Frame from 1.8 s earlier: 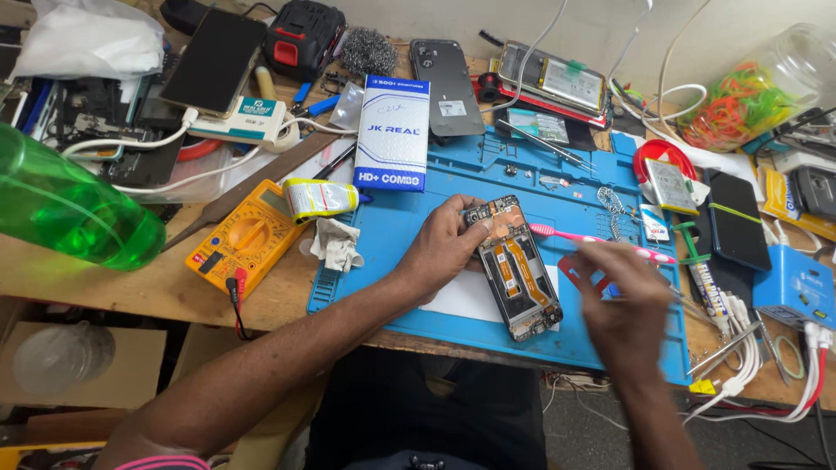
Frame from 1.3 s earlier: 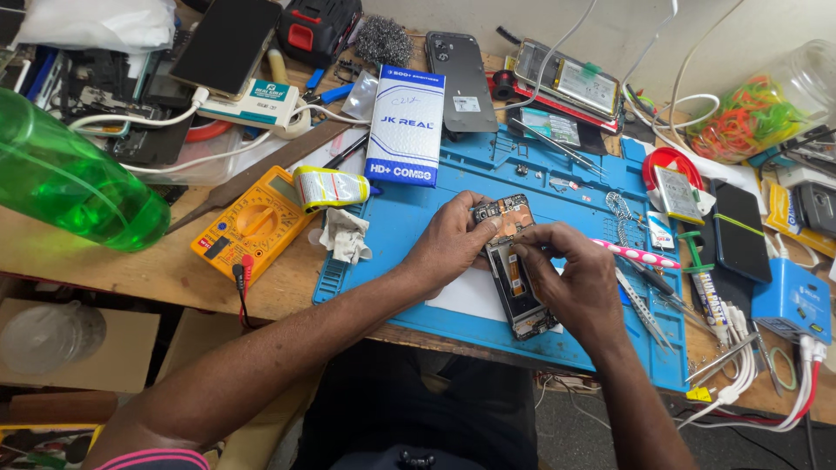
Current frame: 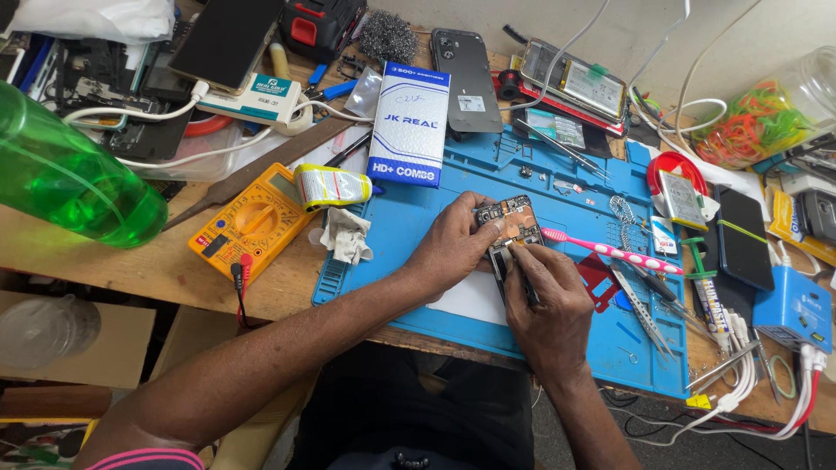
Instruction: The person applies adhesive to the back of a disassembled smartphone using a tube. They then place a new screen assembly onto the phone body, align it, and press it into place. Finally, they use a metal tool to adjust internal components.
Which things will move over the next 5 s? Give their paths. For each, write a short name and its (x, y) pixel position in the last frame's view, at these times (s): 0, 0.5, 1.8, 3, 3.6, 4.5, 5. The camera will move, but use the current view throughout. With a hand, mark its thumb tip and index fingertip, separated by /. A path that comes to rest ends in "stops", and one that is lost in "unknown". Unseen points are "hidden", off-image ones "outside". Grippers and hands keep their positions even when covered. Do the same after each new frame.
disassembled smartphone body with orange flex cables: (515, 258) (521, 270) (516, 279) stops
long metal tweezers: (643, 313) (643, 313) (583, 273) (585, 283) (588, 305) (573, 293) (566, 250)
left hand: (501, 219)/(496, 212) (500, 220)/(498, 213) (509, 253)/(516, 219) (523, 289)/(517, 218) (518, 276)/(517, 217) (511, 236)/(516, 221) (518, 260)/(514, 220)
right hand: (511, 266)/(514, 243) (564, 254)/(570, 234) (543, 272)/(573, 266) (545, 274)/(553, 264) (547, 295)/(552, 285) (529, 290)/(533, 274) (550, 275)/(527, 257)

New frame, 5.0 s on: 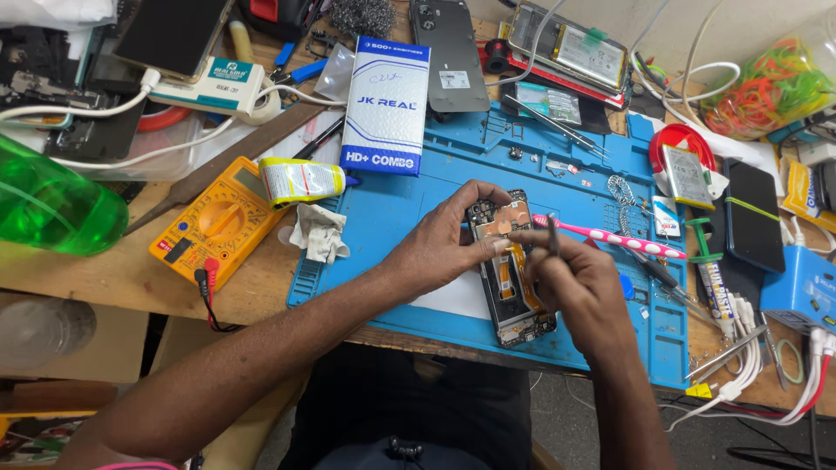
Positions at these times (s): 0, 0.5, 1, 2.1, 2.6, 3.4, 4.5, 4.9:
long metal tweezers: (554, 239) (627, 267) (562, 275) (562, 282) (563, 280) (639, 254) (639, 268) (639, 268)
left hand: (507, 247)/(503, 205) (521, 282)/(504, 205) (519, 283)/(505, 202) (520, 284)/(506, 202) (521, 285)/(506, 202) (519, 283)/(506, 204) (484, 221)/(508, 201) (487, 218)/(508, 200)
right hand: (542, 262)/(518, 243) (673, 260)/(618, 250) (525, 264)/(534, 244) (523, 266)/(531, 247) (526, 266)/(533, 248) (611, 244)/(625, 228) (502, 257)/(517, 240) (503, 257)/(513, 234)

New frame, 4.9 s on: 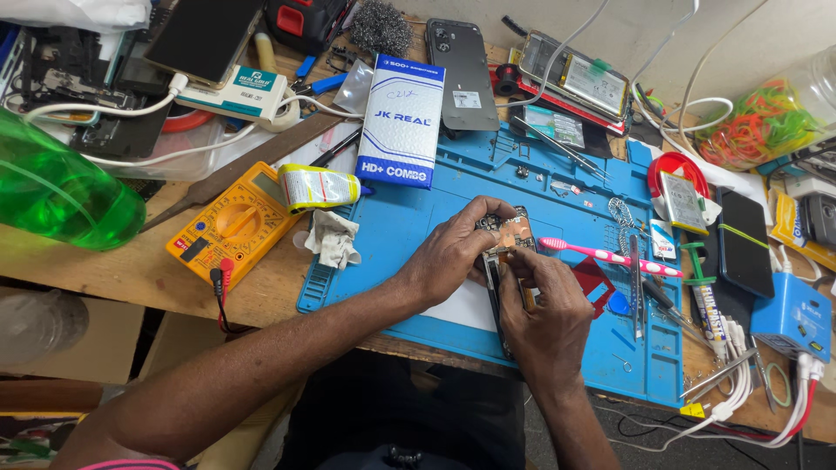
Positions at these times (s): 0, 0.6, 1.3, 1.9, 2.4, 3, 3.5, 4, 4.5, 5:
left hand: (493, 233)/(512, 217) (490, 229)/(513, 216) (488, 229)/(513, 218) (496, 239)/(509, 215) (496, 240)/(509, 213) (502, 247)/(511, 215) (497, 249)/(508, 214) (497, 251)/(508, 217) (502, 230)/(512, 216) (493, 233)/(510, 214)
right hand: (505, 271)/(516, 249) (510, 273)/(508, 244) (515, 278)/(504, 247) (519, 283)/(501, 252) (519, 286)/(500, 253) (523, 279)/(502, 252) (521, 256)/(517, 241) (509, 249)/(522, 246) (513, 245)/(519, 239) (506, 245)/(515, 239)

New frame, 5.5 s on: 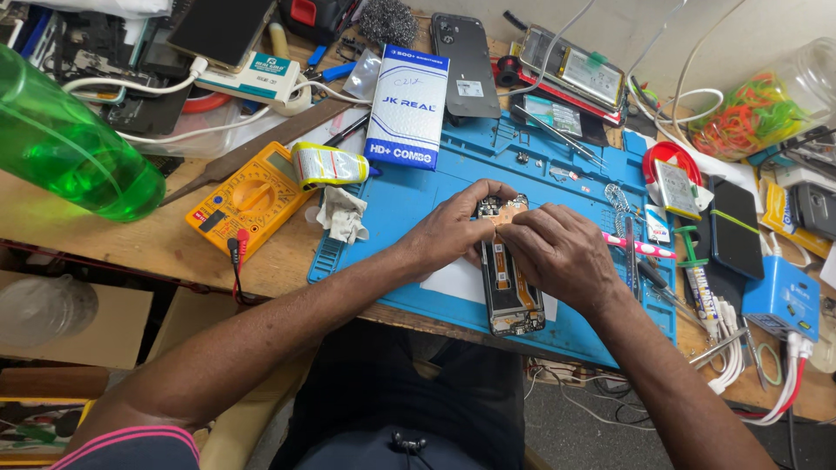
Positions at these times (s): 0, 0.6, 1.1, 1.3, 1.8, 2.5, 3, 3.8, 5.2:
disassembled smartphone body with orange flex cables: (509, 265) (503, 255) (507, 209) (475, 184) (459, 212) (475, 255) (480, 260) (483, 259) (485, 265)
left hand: (502, 230)/(510, 201) (494, 237)/(507, 192) (494, 210)/(485, 129) (454, 180)/(429, 102) (438, 205)/(416, 138) (437, 280)/(440, 209) (431, 292)/(456, 227) (426, 306)/(449, 263) (662, 192)/(652, 171)
right hand: (507, 242)/(506, 230) (502, 281)/(507, 244) (507, 278)/(522, 217) (563, 230)/(571, 189) (554, 250)/(558, 213) (534, 265)/(536, 237) (507, 295)/(504, 269) (450, 333)/(464, 267) (729, 211)/(705, 202)

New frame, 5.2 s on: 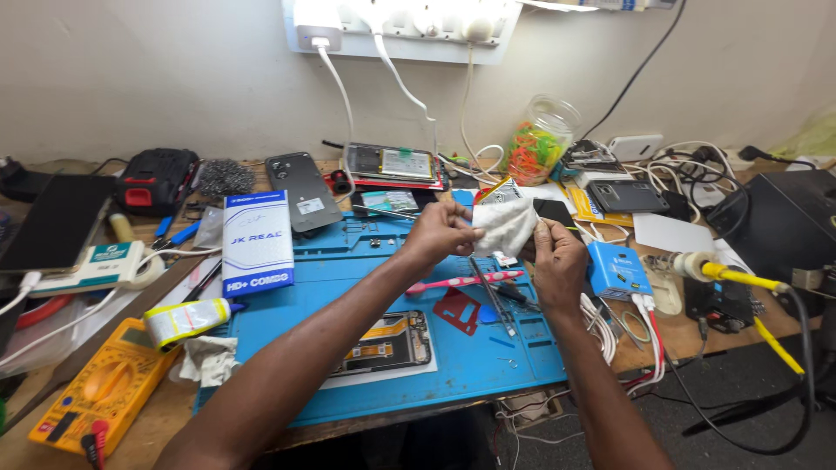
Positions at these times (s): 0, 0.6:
silver phone battery with yellow edges: (504, 226) (489, 234)
right hand: (540, 224)/(526, 223) (505, 258)/(503, 239)

